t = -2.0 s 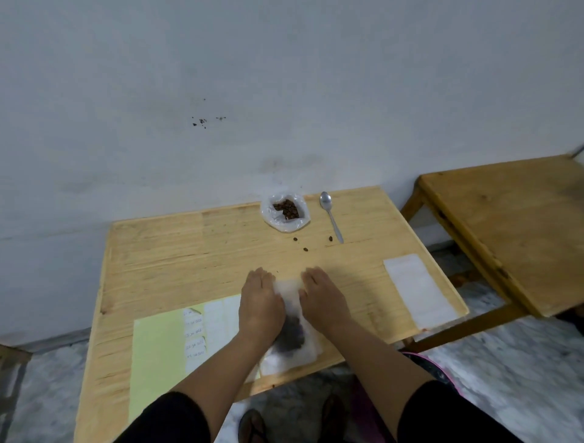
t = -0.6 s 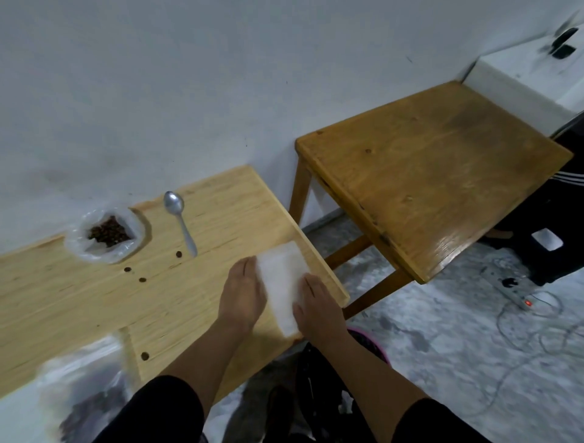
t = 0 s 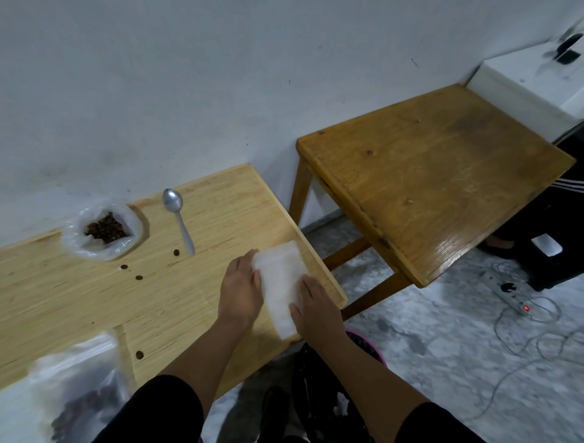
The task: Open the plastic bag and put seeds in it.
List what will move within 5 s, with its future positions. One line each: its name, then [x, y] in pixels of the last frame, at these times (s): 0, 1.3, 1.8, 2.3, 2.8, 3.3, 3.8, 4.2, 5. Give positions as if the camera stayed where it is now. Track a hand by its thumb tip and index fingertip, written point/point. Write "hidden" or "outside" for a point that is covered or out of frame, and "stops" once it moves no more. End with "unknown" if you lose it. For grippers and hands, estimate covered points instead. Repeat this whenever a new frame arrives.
translucent zip pouch: [284, 287] [262, 276] [69, 297] outside outside outside outside outside outside
left hand: [255, 269]/[252, 249] [233, 250]/[235, 253] [94, 233]/[77, 199] outside [2, 246]/outside outside outside [5, 200]/[5, 192] [13, 205]/outside
right hand: [289, 301]/[301, 274] [273, 253]/[285, 219] [129, 228]/[116, 213] [8, 256]/outside [16, 239]/[5, 241] [20, 222]/[24, 225] [51, 210]/[48, 217] [62, 221]/[44, 218] [30, 226]/[33, 223]

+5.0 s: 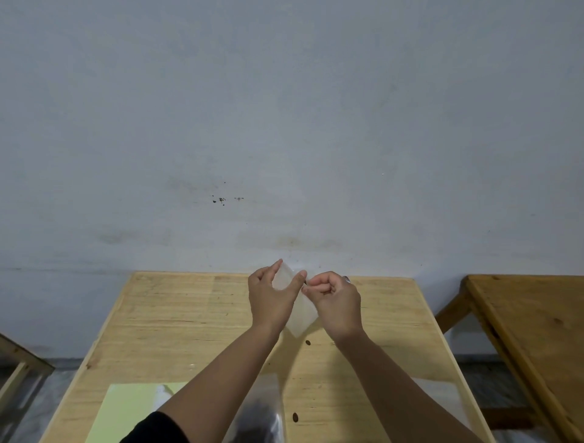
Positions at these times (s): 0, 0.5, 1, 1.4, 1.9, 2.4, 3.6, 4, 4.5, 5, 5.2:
translucent zip pouch: [297, 302] [297, 282] [311, 290] [314, 289] [312, 291] [307, 289] [267, 324] [269, 317] [269, 306] [274, 304] [275, 304]
metal spoon: [347, 288] [347, 288] hidden hidden hidden hidden [347, 299] [346, 297] [319, 290] [317, 297] [322, 297]
left hand: [302, 269]/[283, 257] [305, 276]/[294, 256] [309, 274]/[309, 268] [306, 274]/[310, 267] [302, 278]/[307, 274] [297, 277]/[298, 268] [287, 340]/[262, 292] [288, 331]/[263, 286] [292, 316]/[264, 280] [297, 311]/[271, 279] [297, 312]/[270, 280]
right hand: [302, 285]/[308, 286] [307, 286]/[306, 280] [311, 281]/[309, 274] [319, 279]/[316, 278] [315, 283]/[315, 281] [317, 281]/[310, 280] [349, 323]/[353, 324] [353, 314]/[352, 316] [327, 292]/[322, 295] [327, 299]/[320, 294] [336, 296]/[327, 294]

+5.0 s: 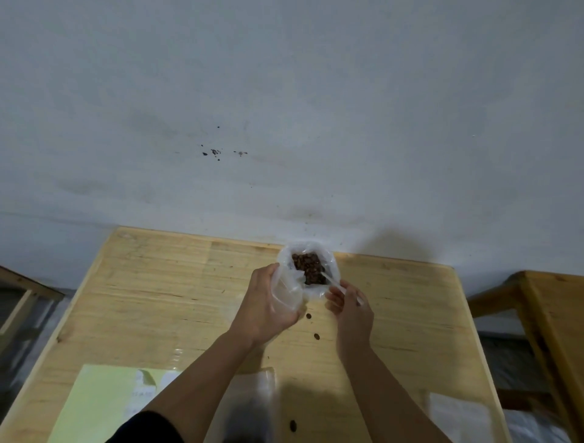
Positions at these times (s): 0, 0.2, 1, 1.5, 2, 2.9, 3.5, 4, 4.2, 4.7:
translucent zip pouch: [280, 294] [281, 294] [287, 289] [284, 287] [285, 283] [287, 285] [287, 285] [290, 291] [294, 292] [316, 299]
metal spoon: [334, 283] [340, 284] [343, 282] [338, 283] [330, 281] [332, 283] [353, 283] [379, 296] [378, 294] [380, 320]
left hand: [309, 310]/[279, 260] [308, 309]/[278, 260] [313, 303]/[280, 255] [310, 300]/[278, 253] [310, 299]/[280, 251] [310, 301]/[281, 254] [309, 298]/[280, 250] [316, 308]/[283, 255] [320, 311]/[286, 256] [346, 325]/[303, 249]
right hand: [347, 290]/[338, 282] [358, 289]/[347, 284] [359, 289]/[349, 283] [359, 288]/[345, 283] [363, 287]/[345, 283] [356, 291]/[343, 287] [381, 298]/[369, 288] [384, 320]/[383, 316] [383, 320]/[381, 318] [340, 281]/[335, 277]

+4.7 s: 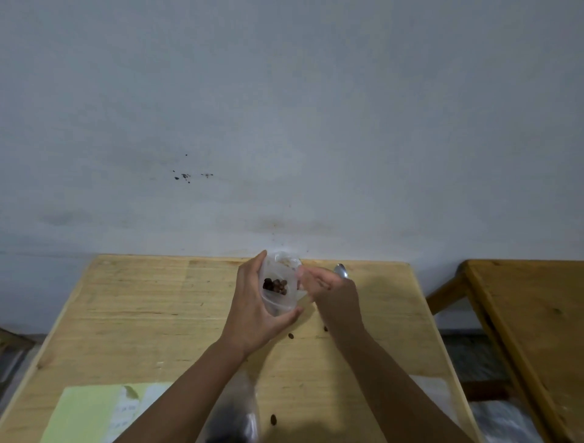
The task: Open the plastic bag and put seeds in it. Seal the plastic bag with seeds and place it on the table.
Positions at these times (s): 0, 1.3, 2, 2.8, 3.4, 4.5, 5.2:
translucent zip pouch: [276, 287] [271, 386] outside outside outside stops
translucent zip pouch: [433, 398] [433, 398] [433, 398] [433, 398] [433, 398] [403, 411] [356, 365]
left hand: [305, 308]/[266, 250] [252, 318]/[259, 320] [298, 392]/[291, 404] [205, 440]/[201, 409] [276, 414]/[281, 372] [417, 406]/[413, 370] [370, 345]/[380, 335]
right hand: [297, 272]/[294, 270] [302, 314]/[299, 315] [301, 386]/[306, 393] [233, 430]/[234, 409] [291, 426]/[312, 390] outside/[444, 413] [401, 354]/[397, 347]

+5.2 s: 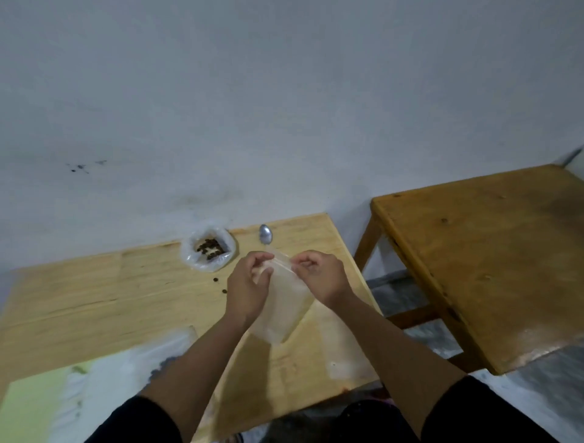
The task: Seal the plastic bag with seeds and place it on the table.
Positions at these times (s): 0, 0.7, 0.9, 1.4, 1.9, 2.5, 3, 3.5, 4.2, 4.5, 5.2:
translucent zip pouch: [281, 298] [186, 263] [188, 260] [183, 248] [173, 250] [177, 246] [174, 249] [179, 258] [186, 258] [175, 268] [160, 272]
metal spoon: [266, 240] [266, 240] [266, 240] [266, 240] [266, 240] [266, 240] [266, 240] [266, 240] [266, 240] [267, 245] [247, 242]
left hand: [268, 267]/[273, 257] [192, 257]/[190, 243] [188, 248]/[193, 241] [190, 242]/[188, 234] [197, 238]/[200, 231] [184, 239]/[188, 232] [207, 276]/[173, 214] [206, 280]/[180, 222] [213, 273]/[187, 233] [200, 280]/[169, 242] [184, 278]/[161, 252]
right hand: [293, 268]/[290, 263] [191, 258]/[193, 251] [193, 256]/[189, 246] [194, 246]/[193, 242] [217, 241]/[207, 242] [213, 233]/[198, 231] [201, 244]/[177, 246] [202, 255]/[175, 249] [228, 245]/[217, 238] [268, 265]/[269, 263] [253, 247]/[250, 245]

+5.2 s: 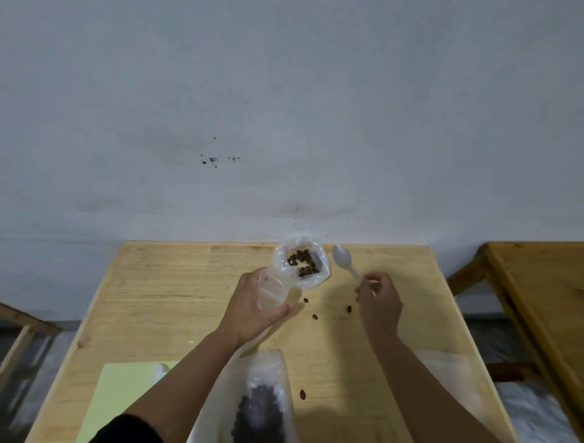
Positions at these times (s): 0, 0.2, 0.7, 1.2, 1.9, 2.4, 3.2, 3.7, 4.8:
translucent zip pouch: [271, 292] [276, 289] [285, 280] [286, 278] [290, 275] stops
metal spoon: [352, 270] [333, 270] [327, 266] [331, 267] [337, 257] [329, 262] [326, 257] [331, 260] [341, 263]
left hand: [293, 304]/[267, 264] [300, 299]/[274, 263] [305, 291]/[281, 257] [308, 289]/[281, 254] [312, 286]/[280, 252] [310, 285]/[284, 247] [310, 285]/[282, 248] [310, 286]/[282, 248] [310, 283]/[278, 245]
right hand: [365, 282]/[363, 278] [342, 277]/[337, 277] [338, 269]/[332, 270] [350, 270]/[338, 266] [364, 254]/[350, 254] [350, 260]/[338, 261] [354, 252]/[339, 254] [353, 262]/[340, 261] [368, 268]/[357, 264]

